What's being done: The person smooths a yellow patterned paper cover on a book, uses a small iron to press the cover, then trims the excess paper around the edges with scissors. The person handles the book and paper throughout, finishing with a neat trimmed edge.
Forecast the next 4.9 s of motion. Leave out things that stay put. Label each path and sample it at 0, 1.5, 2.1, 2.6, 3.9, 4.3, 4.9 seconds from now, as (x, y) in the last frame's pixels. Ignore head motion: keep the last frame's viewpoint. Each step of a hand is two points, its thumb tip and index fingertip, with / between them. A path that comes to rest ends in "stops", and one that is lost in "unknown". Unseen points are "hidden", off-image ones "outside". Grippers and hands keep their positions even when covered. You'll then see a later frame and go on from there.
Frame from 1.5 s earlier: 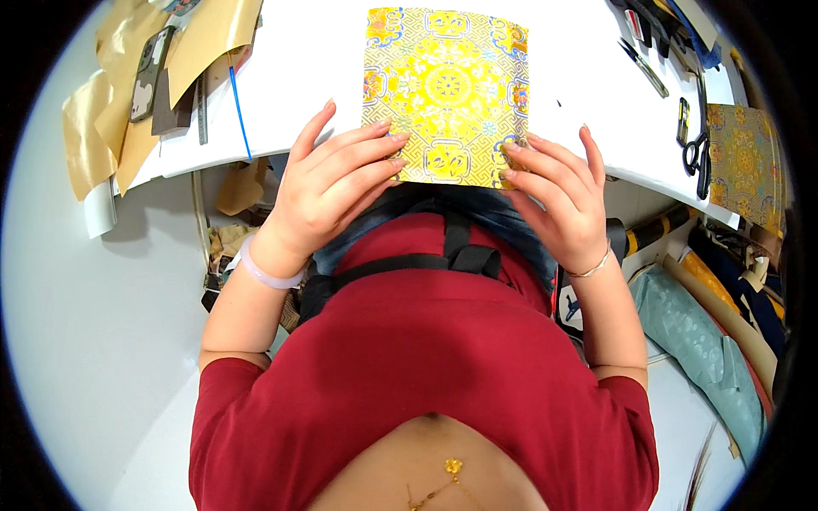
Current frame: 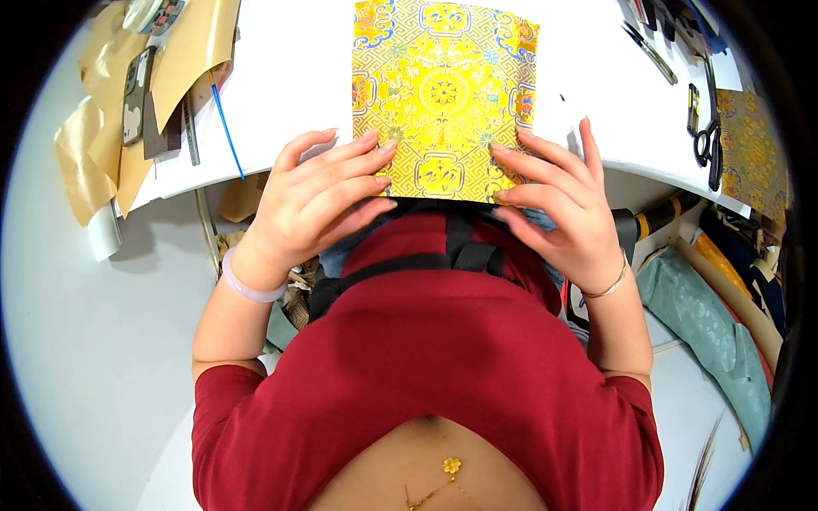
board covered in yellow patterned paper: (444, 97) (455, 134) (440, 113) (417, 77) (419, 82) (418, 82) (414, 70)
left hand: (377, 205)/(388, 173) (342, 78)/(355, 67) (347, 68)/(341, 35) (377, 15)/(380, 2) (359, 17)/(351, 13) (358, 15)/(350, 11) (379, 66)/(417, 23)
right hand: (514, 212)/(515, 197) (518, 194)/(519, 135) (504, 174)/(499, 125) outside (458, 2)/outside outside (463, 67)/(459, 34)

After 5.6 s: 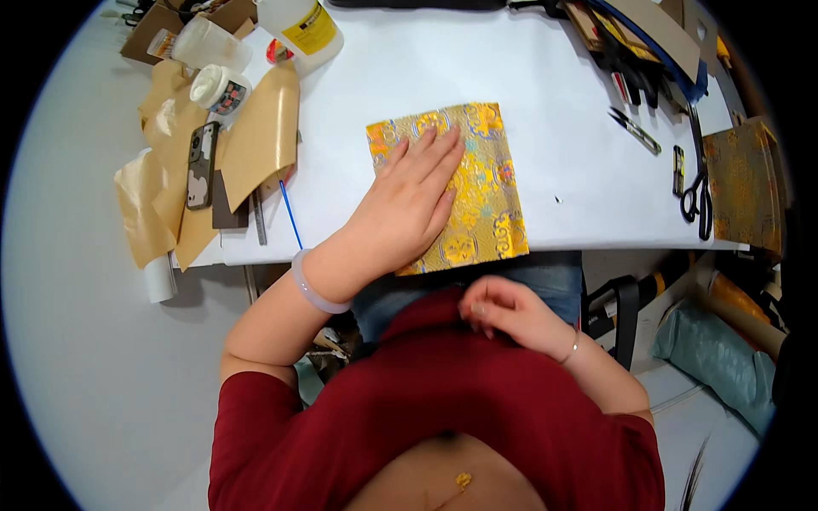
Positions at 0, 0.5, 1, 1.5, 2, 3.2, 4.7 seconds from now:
board covered in yellow patterned paper: (450, 187) (456, 230) (464, 182) (452, 178) (439, 181) (460, 180) (472, 158)
left hand: (448, 195)/(462, 146) (389, 231)/(364, 185) (352, 203)/(372, 187) (344, 201)/(368, 183) (336, 201)/(358, 182) (347, 204)/(368, 176) (449, 230)/(447, 191)
right hand: (475, 307)/(468, 310) (492, 291)/(483, 268) (551, 211)/(527, 196) (574, 191)/(538, 180) (559, 189)/(539, 187) (565, 187)/(548, 185) (502, 20)/outside

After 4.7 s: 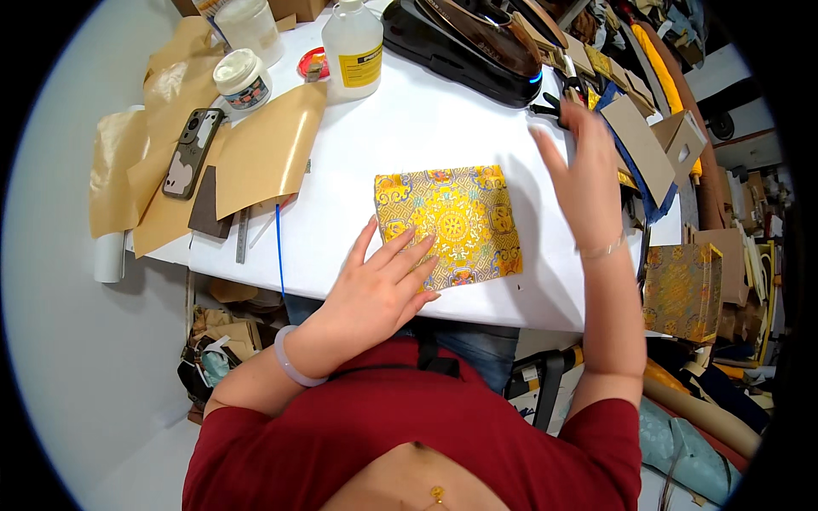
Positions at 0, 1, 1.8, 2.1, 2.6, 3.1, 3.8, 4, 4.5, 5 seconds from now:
board covered in yellow patterned paper: (450, 227) (450, 227) (450, 227) (450, 227) (450, 227) (450, 227) (450, 227) (450, 227) (450, 227) (443, 252)
brown and black cordless iron: (483, 31) (494, 201) (475, 208) (436, 216) (435, 228) (456, 187) (486, 183) (487, 189) (516, 43) (466, 14)
left hand: (426, 295)/(433, 261) (325, 241)/(325, 202) (292, 234)/(291, 199) (283, 231)/(288, 197) (271, 230)/(274, 196) (263, 228)/(270, 196) (260, 228)/(268, 199) (263, 227)/(273, 198) (401, 285)/(397, 234) (399, 311)/(420, 282)
right hand: (531, 131)/(564, 103) (511, 163)/(522, 121) (489, 175)/(495, 132) (445, 187)/(435, 143) (454, 223)/(433, 184) (464, 173)/(448, 132) (500, 174)/(487, 129) (497, 181)/(492, 140) (549, 40)/(573, 5) outside

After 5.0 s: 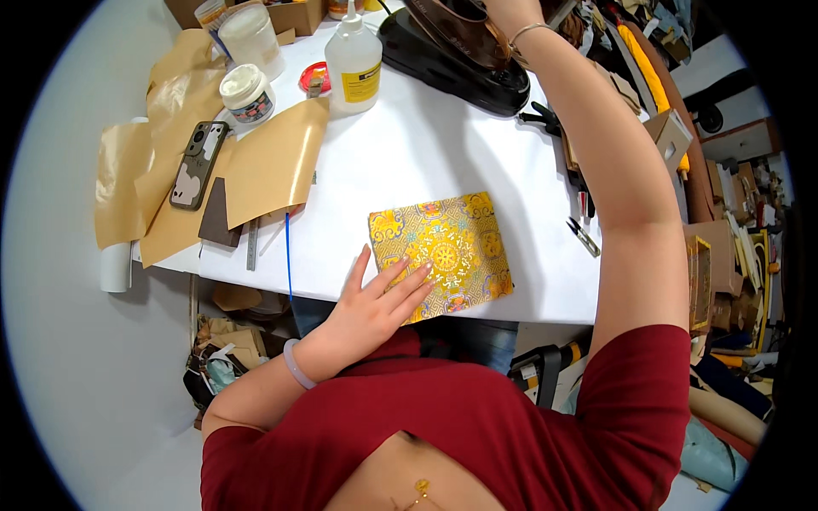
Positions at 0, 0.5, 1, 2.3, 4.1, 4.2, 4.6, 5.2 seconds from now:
board covered in yellow patterned paper: (444, 255) (431, 287) (429, 279) (438, 203) (452, 230) (452, 230) (448, 245) (438, 282)
brown and black cordless iron: (463, 28) (481, 41) (487, 37) (518, 107) stops
left hand: (405, 311)/(424, 283) (386, 333)/(405, 321) (359, 346)/(380, 337) (336, 255)/(338, 218) unknown
right hand: outside outside outside (479, 235)/(465, 220) unknown

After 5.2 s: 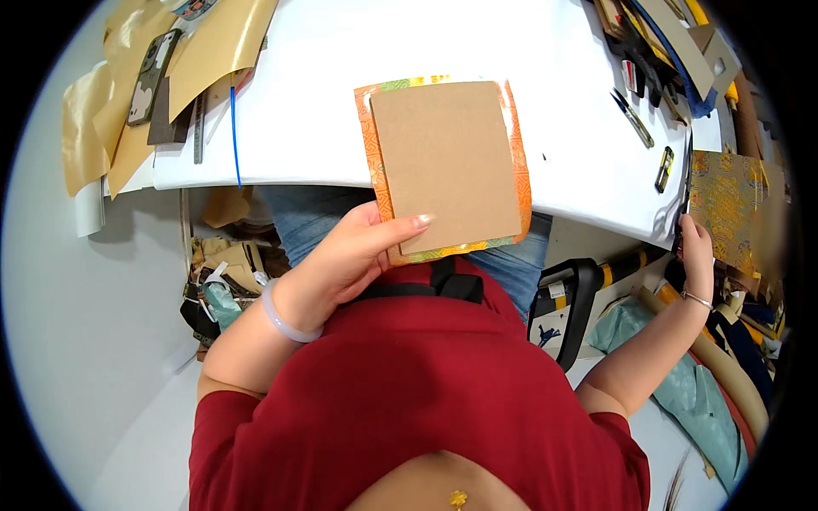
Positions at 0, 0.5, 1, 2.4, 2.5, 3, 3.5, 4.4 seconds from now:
board covered in yellow patterned paper: (445, 166) (295, 63) (230, 62) (239, 79) (237, 80) (229, 84) (234, 71) (243, 68)
large black scissors: (684, 204) (684, 229) (465, 218) (472, 190) (471, 190) (469, 192) (447, 191) (462, 185)
left hand: (425, 215)/(442, 204) (243, 162)/(247, 104) (179, 179)/(181, 112) (179, 185)/(168, 118) (176, 188)/(165, 120) (171, 188)/(155, 122) (182, 179)/(190, 111) (198, 175)/(199, 109)
right hand: (682, 213)/(679, 226) (658, 298)/(637, 241) (494, 333)/(477, 276) (486, 330)/(476, 254) (484, 327)/(477, 254) (474, 320)/(476, 258) (473, 315)/(465, 257) (513, 303)/(467, 255)

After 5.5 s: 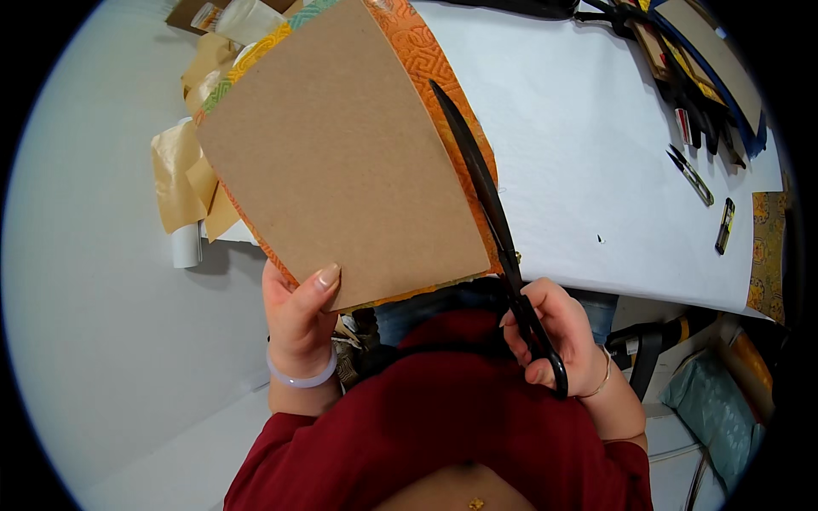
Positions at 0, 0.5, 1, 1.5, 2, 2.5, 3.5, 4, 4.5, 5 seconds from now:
board covered in yellow patterned paper: (345, 160) (341, 159) (344, 157) (361, 162) (374, 178) (374, 176) (402, 192) (399, 191) (405, 194) (290, 172)
large black scissors: (509, 261) (508, 258) (508, 257) (505, 257) (498, 277) (506, 282) (532, 255) (530, 249) (530, 249) (511, 265)
left hand: (320, 276)/(310, 211) (321, 276)/(306, 208) (319, 277)/(308, 215) (331, 273)/(326, 212) (299, 258)/(328, 208) (333, 278)/(334, 215) (376, 307)/(368, 242) (375, 308)/(369, 244) (376, 307)/(378, 249) (263, 272)/(288, 220)
right hand: (517, 383)/(513, 320) (507, 382)/(511, 317) (498, 373)/(510, 319) (501, 362)/(505, 320) (543, 371)/(496, 333) (546, 384)/(500, 332) (530, 373)/(515, 311) (511, 365)/(513, 310) (539, 371)/(508, 310) (573, 365)/(511, 324)

